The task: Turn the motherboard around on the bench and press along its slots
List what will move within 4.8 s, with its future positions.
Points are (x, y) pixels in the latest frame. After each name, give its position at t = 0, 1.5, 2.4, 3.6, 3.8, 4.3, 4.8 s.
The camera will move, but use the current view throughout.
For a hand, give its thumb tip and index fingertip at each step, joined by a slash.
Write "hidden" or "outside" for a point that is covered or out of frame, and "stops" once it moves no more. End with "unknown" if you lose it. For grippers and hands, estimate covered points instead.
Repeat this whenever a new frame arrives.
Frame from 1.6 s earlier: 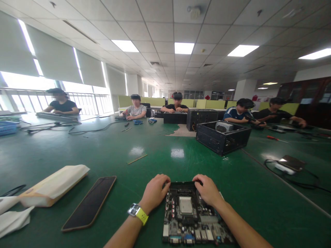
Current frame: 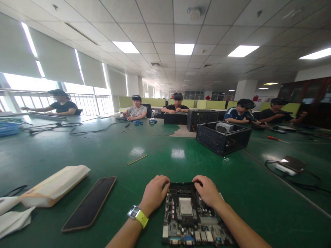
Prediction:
black computer motherboard: (194, 213) (194, 213) (194, 213) (194, 213) (199, 213) (206, 200) (232, 174)
left hand: (168, 185)/(170, 186) (169, 184)/(170, 186) (169, 184)/(170, 186) (169, 181)/(169, 183) (166, 178)/(167, 181) stops
right hand: (197, 184)/(193, 184) (197, 183)/(193, 183) (197, 183)/(193, 183) (193, 183)/(190, 182) (166, 226)/(172, 200) (175, 213)/(179, 208) (218, 180)/(219, 183)

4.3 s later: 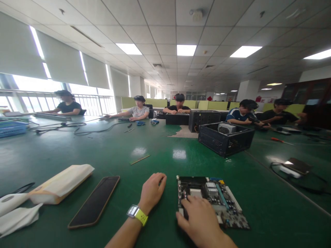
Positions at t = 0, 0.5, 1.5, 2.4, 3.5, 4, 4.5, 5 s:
black computer motherboard: (208, 200) (234, 175) (200, 216) stops
left hand: (165, 178)/(167, 180) (167, 179)/(168, 180) (173, 189)/(174, 191) (173, 188)/(173, 191) (173, 188)/(174, 191) (174, 188)/(174, 192) (172, 190)/(173, 192) (172, 189)/(174, 189)
right hand: (178, 213)/(181, 208) (220, 181)/(221, 184) (196, 187)/(193, 187) (197, 185)/(192, 185) (197, 185)/(193, 185) (197, 185)/(193, 185) (196, 185)/(192, 185) (195, 184)/(193, 182)

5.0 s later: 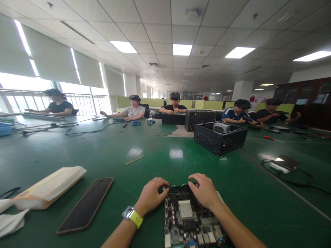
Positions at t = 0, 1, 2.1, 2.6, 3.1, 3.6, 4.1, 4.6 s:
black computer motherboard: (194, 214) (226, 173) (197, 212) (196, 211) (200, 212) (229, 186) (230, 185) (200, 214)
left hand: (167, 189)/(169, 188) (164, 183)/(165, 185) (172, 195)/(176, 187) (171, 194)/(175, 187) (167, 182)/(168, 182) (165, 183)/(166, 185) (167, 184)/(168, 186) (171, 194)/(171, 193)
right hand: (190, 183)/(188, 181) (210, 179)/(211, 182) (196, 185)/(192, 184) (195, 185)/(191, 183) (160, 239)/(170, 227) (202, 185)/(202, 187) (205, 188)/(208, 194) (195, 184)/(192, 176)

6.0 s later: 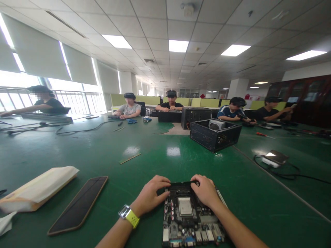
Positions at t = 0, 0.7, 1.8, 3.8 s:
black computer motherboard: (193, 211) (198, 210) (186, 212) (185, 212)
left hand: (169, 192)/(173, 187) (163, 182)/(165, 184) (165, 189)/(167, 185) unknown
right hand: (194, 183)/(191, 183) outside/(163, 239) (178, 192)/(174, 192) (187, 183)/(185, 179)

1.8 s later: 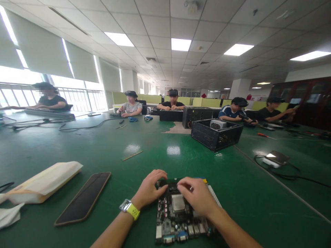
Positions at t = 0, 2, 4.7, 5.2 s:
right hand: (179, 189)/(175, 189) (188, 181)/(185, 177) stops

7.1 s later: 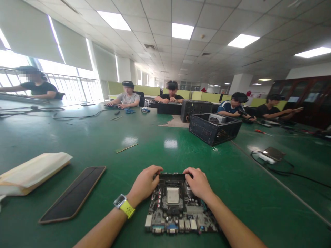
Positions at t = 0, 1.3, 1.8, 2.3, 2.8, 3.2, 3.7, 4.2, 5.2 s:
black computer motherboard: (180, 202) (180, 201) (186, 196) (226, 165) (217, 174) (198, 200) (192, 203) stops
left hand: (158, 176)/(164, 172) (155, 170)/(158, 165) (152, 169)/(153, 166) (152, 170)/(154, 168) (157, 174)/(158, 174) (173, 196)/(176, 186) (167, 194)/(171, 183) (166, 191)/(172, 178) (166, 191)/(174, 177)
right hand: (187, 175)/(183, 175) (182, 178)/(179, 170) (154, 229)/(154, 223) (211, 170)/(207, 172) (193, 178)/(197, 186) (191, 173)/(188, 172) (195, 175)/(192, 174) stops

